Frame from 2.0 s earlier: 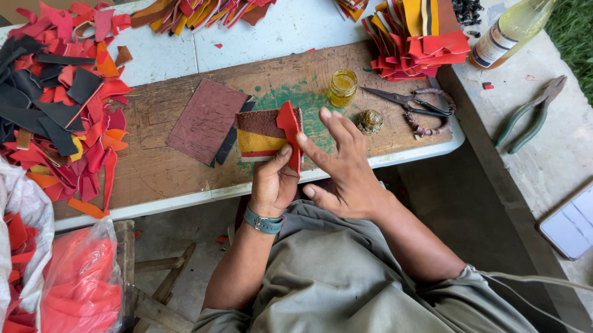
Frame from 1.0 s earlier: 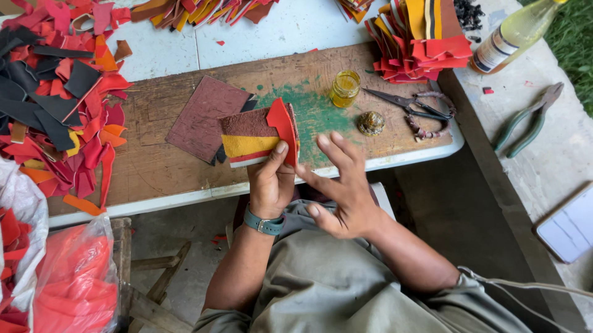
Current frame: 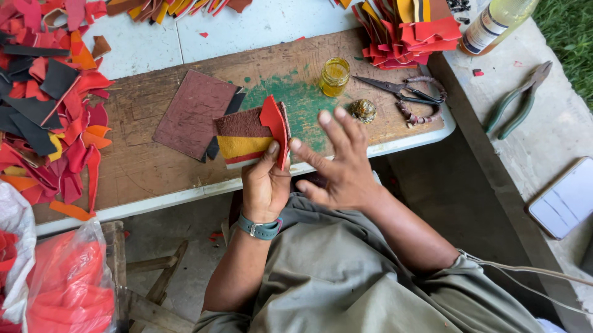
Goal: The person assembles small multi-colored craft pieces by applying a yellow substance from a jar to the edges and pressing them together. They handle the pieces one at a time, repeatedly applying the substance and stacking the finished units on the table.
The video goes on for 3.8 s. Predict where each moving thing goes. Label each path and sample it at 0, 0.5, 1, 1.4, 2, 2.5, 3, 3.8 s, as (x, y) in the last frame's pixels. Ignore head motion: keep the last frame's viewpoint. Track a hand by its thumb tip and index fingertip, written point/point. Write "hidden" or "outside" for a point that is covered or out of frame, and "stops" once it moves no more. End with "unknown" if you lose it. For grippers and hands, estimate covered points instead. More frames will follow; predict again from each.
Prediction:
brown and yellow piece with red and white stripes and a notched red tab: (252, 134) (262, 145) (271, 147) (257, 137) (258, 136) (266, 145) (235, 116) (299, 48)
left hand: (271, 146)/(273, 136) (272, 161)/(278, 148) (278, 164)/(286, 149) (274, 154)/(274, 139) (278, 146)/(277, 133) (279, 158)/(280, 140) (264, 124)/(247, 107) (318, 48)/(312, 50)
right hand: (297, 193)/(293, 155) (309, 178)/(298, 144) (323, 159)/(308, 121) (300, 188)/(292, 153) (302, 210)/(289, 169) (311, 172)/(305, 135) (337, 152)/(339, 125) (346, 150)/(345, 130)

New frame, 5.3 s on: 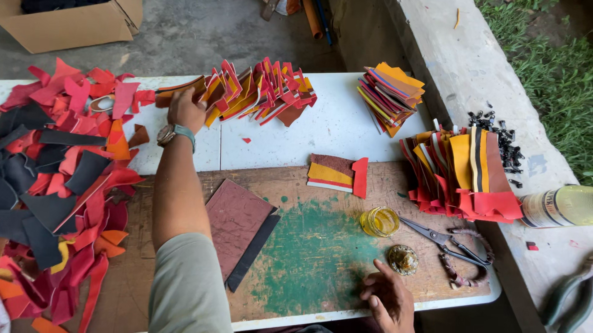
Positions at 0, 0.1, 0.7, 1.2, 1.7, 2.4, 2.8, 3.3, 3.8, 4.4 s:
mauve and orange piece with a black stripe and a red tab: (178, 93) (179, 90) (173, 113) (327, 301) outside outside outside (340, 329) (331, 331) (303, 330)
left hand: (201, 102)/(193, 89) (198, 100)/(196, 92) (153, 118)/(158, 116) (303, 276)/(295, 270) outside/(308, 323) (316, 325)/(304, 325) (328, 322)/(316, 317) (324, 320)/(314, 316) (321, 321)/(312, 305) (288, 317)/(286, 309)
right hand: (373, 296)/(378, 265) (375, 297)/(380, 265) (370, 297)/(375, 268) (347, 284)/(372, 231) (354, 305)/(372, 253) (360, 316)/(364, 262) (356, 314)/(377, 270) (358, 314)/(377, 272) (350, 314)/(375, 264) (396, 247)/(374, 219)

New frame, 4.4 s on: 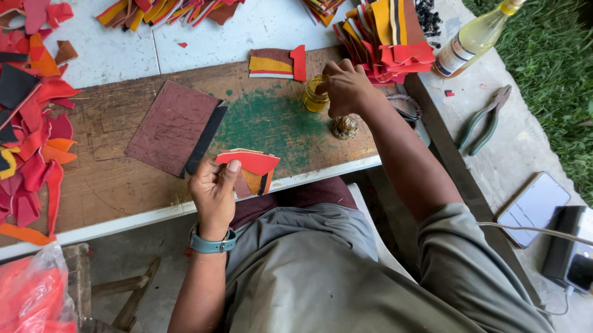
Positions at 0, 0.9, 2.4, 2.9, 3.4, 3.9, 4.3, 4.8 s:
mauve and orange piece with a black stripe and a red tab: (250, 172) (260, 171) (275, 180) (277, 202) (274, 209) (262, 199) (261, 195) (270, 200)
left hand: (235, 162)/(233, 159) (241, 161)/(238, 155) (257, 164)/(260, 157) (269, 180)/(275, 173) (267, 185)/(272, 179) (250, 178)/(253, 173) (249, 175)/(252, 171) (262, 176)/(268, 172)
right hand: (337, 116)/(316, 97) (343, 123)/(327, 94) (306, 205)/(306, 170) (306, 211)/(290, 170) (298, 206)/(289, 171) (346, 120)/(320, 100) (354, 109)/(323, 98) (327, 212)/(299, 189)

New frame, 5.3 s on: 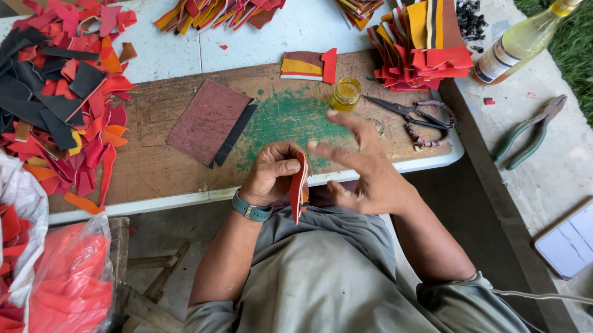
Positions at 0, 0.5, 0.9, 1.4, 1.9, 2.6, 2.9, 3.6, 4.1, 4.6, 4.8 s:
mauve and orange piece with a black stripe and a red tab: (299, 186) (300, 186) (303, 180) (302, 177) (304, 182) (298, 172) (302, 160) (285, 157) (271, 161) (289, 169) (292, 175)
left hand: (294, 161)/(300, 157) (295, 162)/(299, 157) (297, 157)/(299, 152) (297, 165)/(294, 154) (297, 168)/(288, 159) (290, 160)/(278, 150) (300, 159)/(294, 145) (284, 155)/(276, 145) (270, 160)/(268, 151) (289, 168)/(282, 159) (292, 175)/(283, 164)
right hand: (331, 189)/(311, 153) (328, 183)/(311, 150) (327, 193)/(318, 165) (315, 196)/(315, 157) (319, 198)/(313, 160) (320, 202)/(325, 159) (314, 178)/(328, 133) (365, 118)/(352, 86) (375, 106)/(347, 94) (342, 210)/(322, 176) (329, 202)/(309, 167)

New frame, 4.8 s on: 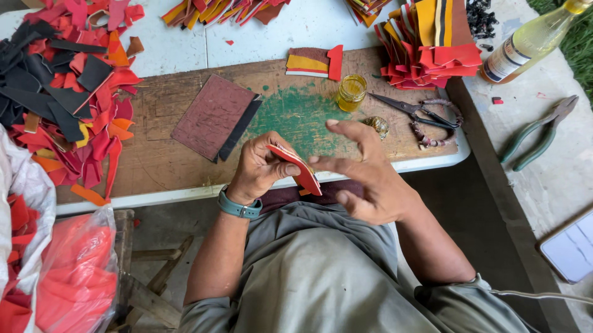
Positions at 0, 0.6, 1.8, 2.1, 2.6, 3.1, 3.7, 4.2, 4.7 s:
mauve and orange piece with a black stripe and a red tab: (296, 168) (292, 165) (286, 167) (292, 172) (296, 176) (295, 175) (293, 166) (293, 161) (296, 121)
left hand: (297, 168)/(288, 157) (292, 162)/(280, 151) (299, 161)/(281, 160) (304, 169)/(286, 170) (302, 169)/(285, 170) (302, 164)/(286, 167) (300, 155)/(287, 153) (302, 151)/(294, 144) (299, 110)/(296, 109)
right hand: (332, 195)/(314, 160) (336, 196)/(325, 165) (337, 192)/(333, 146) (335, 185)/(331, 140) (334, 188)/(332, 147) (339, 180)/(333, 136) (315, 213)/(303, 171) (317, 169)/(342, 118) (321, 149)/(354, 104)

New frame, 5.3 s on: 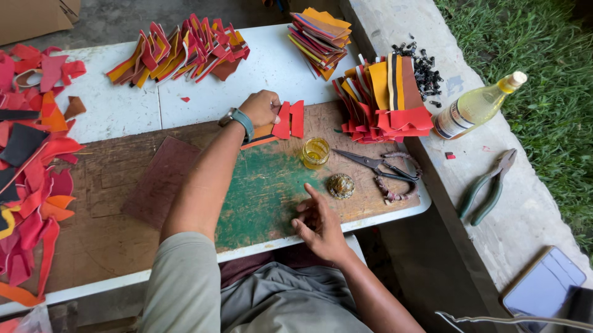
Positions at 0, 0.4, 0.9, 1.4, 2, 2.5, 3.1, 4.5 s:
brown piece with yellow and white stripes and a red tab: (126, 65) (126, 65) (126, 65) (135, 62) (138, 55) (181, 123) (250, 258) (246, 253)
left hand: (279, 122)/(276, 111) (275, 117)/(257, 80) (153, 74)/(154, 75) (153, 58)/(134, 46) (142, 65)/(138, 57) (167, 129)/(174, 131) (229, 230)/(219, 224) (241, 237)/(235, 226)
right hand: (296, 224)/(308, 186) (295, 221)/(302, 186) (300, 223)/(309, 188) (301, 222)/(308, 188) (302, 219)/(309, 186) (285, 203)/(300, 166) (279, 238)/(294, 178) (326, 184)/(328, 150)

